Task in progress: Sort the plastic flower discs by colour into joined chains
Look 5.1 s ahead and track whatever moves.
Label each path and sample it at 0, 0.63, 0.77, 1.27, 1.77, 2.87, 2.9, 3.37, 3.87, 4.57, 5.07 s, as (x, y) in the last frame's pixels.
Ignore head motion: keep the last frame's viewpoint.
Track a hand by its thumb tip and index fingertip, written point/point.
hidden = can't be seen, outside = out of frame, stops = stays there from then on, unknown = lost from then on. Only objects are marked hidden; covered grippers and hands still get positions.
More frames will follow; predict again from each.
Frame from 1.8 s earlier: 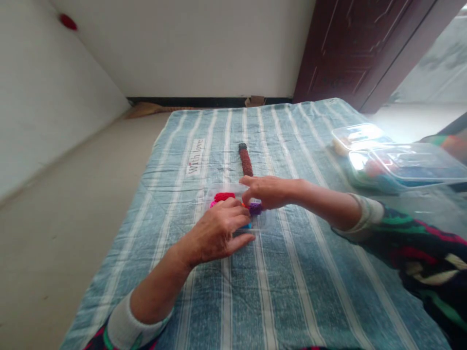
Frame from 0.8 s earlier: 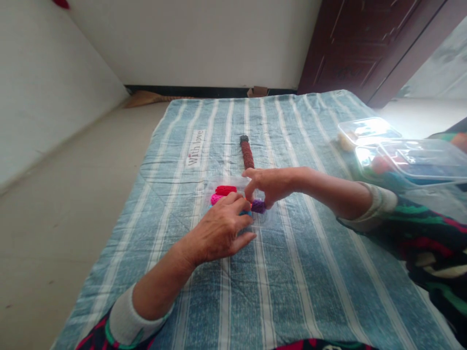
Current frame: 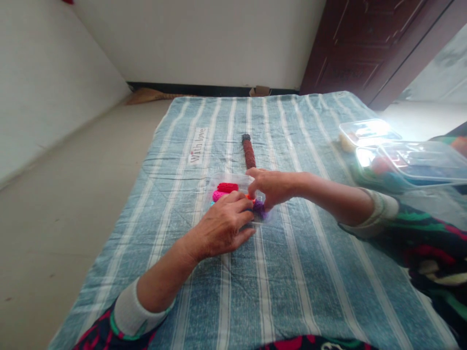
right hand: (266, 211)/(252, 204) (264, 206)/(251, 209) (264, 206)/(252, 209) (266, 207)/(258, 208) (266, 204)/(258, 208) (265, 201)/(268, 206) (265, 200)/(269, 205) (268, 203)/(254, 201) (269, 207)/(253, 202) stops

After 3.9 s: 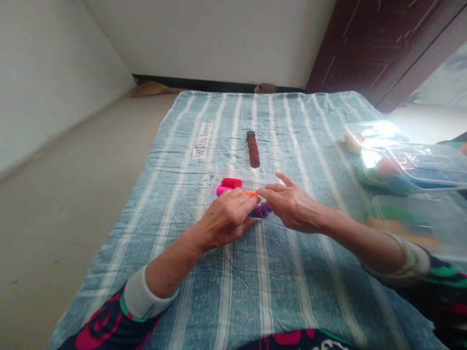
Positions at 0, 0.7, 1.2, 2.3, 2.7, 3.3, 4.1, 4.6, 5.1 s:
left hand: (257, 218)/(259, 207) (261, 222)/(264, 210) (263, 219)/(266, 212) (253, 220)/(258, 203) (250, 220)/(256, 202) (215, 180)/(218, 182) (212, 183)/(216, 187) (214, 185)/(217, 187) (215, 185)/(218, 187)
right hand: (272, 203)/(257, 197) (274, 202)/(257, 197) (273, 204)/(256, 200) (269, 202)/(258, 200) (270, 198)/(256, 196) (260, 180)/(251, 185) (232, 186)/(219, 183) (228, 184)/(219, 183) (225, 184)/(220, 182)

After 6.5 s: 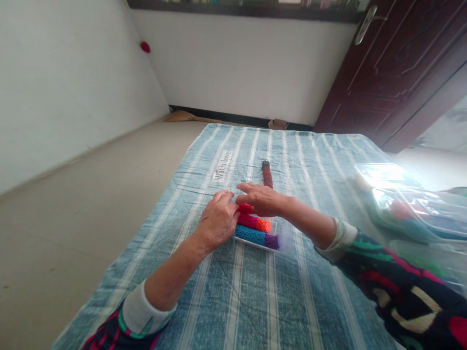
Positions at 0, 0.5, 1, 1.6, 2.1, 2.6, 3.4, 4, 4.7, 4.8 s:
stack of red flower discs: (246, 208) (246, 208) (247, 208) (275, 217) (277, 224) (273, 227) (275, 229) stops
left hand: (237, 211)/(237, 212) (237, 211)/(237, 212) (236, 211)/(238, 214) (239, 211)/(239, 213) (266, 226)/(266, 223) (279, 245)/(271, 221) (268, 232)/(271, 225) (269, 231)/(277, 225) (268, 231)/(277, 234) (268, 231)/(276, 236)
right hand: (243, 209)/(239, 207) (244, 209)/(241, 207) (245, 208)/(245, 208) (272, 219)/(270, 218) (274, 222)/(269, 225) (275, 227)/(268, 226) (279, 226)/(269, 230) (278, 232)/(274, 226) (288, 222)/(284, 224) (288, 223)/(284, 224)

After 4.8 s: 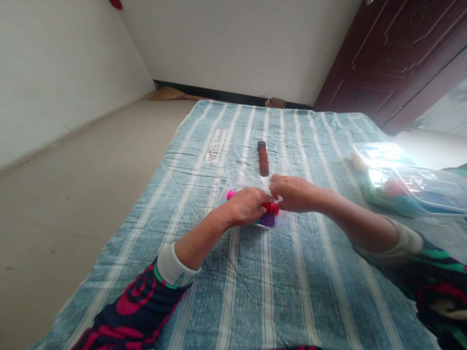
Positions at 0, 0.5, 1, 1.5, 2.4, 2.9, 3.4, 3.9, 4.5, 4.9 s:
left hand: (261, 210)/(269, 214) (261, 211)/(271, 213) (263, 208)/(267, 212) (263, 207)/(270, 210) (235, 176)/(241, 177) (233, 183)/(239, 179) (234, 181)/(238, 178) (237, 171)/(240, 169) (253, 159)/(256, 161) (255, 167)/(259, 169)
right hand: (280, 202)/(277, 203) (275, 205)/(273, 206) (276, 204)/(273, 210) (275, 199)/(274, 207) (284, 167)/(282, 172) (282, 172)/(280, 177) (281, 174)/(278, 177) (277, 176)/(275, 178) (265, 177)/(266, 171) (260, 174)/(258, 168)

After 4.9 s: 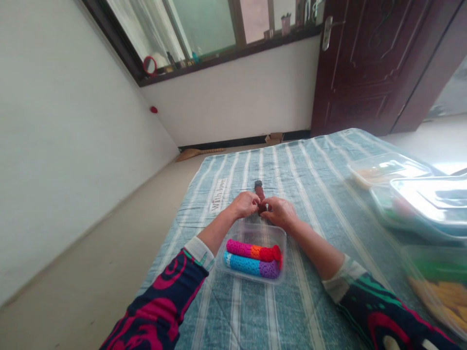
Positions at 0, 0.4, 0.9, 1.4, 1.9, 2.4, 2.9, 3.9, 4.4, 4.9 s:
brown flower disc: (263, 209) (262, 209) (263, 210) (244, 232) hidden hidden hidden (236, 237) stops
left hand: (256, 209)/(261, 210) (254, 207)/(259, 209) (231, 214)/(231, 214) (229, 222)/(232, 220) (228, 233)/(233, 229) stops
right hand: (263, 214)/(261, 208) (263, 215)/(261, 210) (267, 213)/(266, 209) (246, 233)/(245, 237) (236, 239)/(242, 245) (240, 236)/(242, 239) (240, 235)/(244, 239) (246, 223)/(254, 223) (265, 206)/(262, 203) (263, 211)/(262, 208)

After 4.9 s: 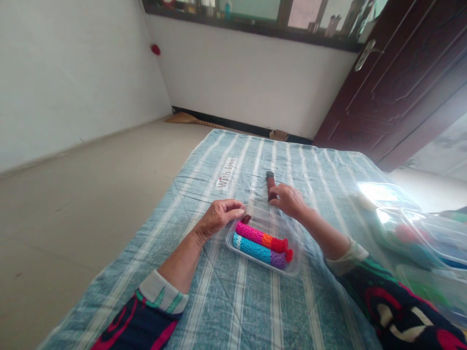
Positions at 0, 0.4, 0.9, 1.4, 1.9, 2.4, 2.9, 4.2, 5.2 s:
brown flower disc: (272, 197) (273, 197) (273, 196) (264, 205) (256, 213) (247, 222) (251, 221) stops
brown flower disc: hidden hidden hidden hidden hidden hidden hidden (272, 193) (254, 224)
right hand: (272, 202)/(271, 198) (274, 200)/(272, 198) (271, 202)/(270, 201) (254, 223)/(254, 227) (254, 221)/(250, 224) (255, 220)/(249, 222) (278, 193)/(276, 194) (273, 195)/(273, 195) (261, 222)/(259, 228)

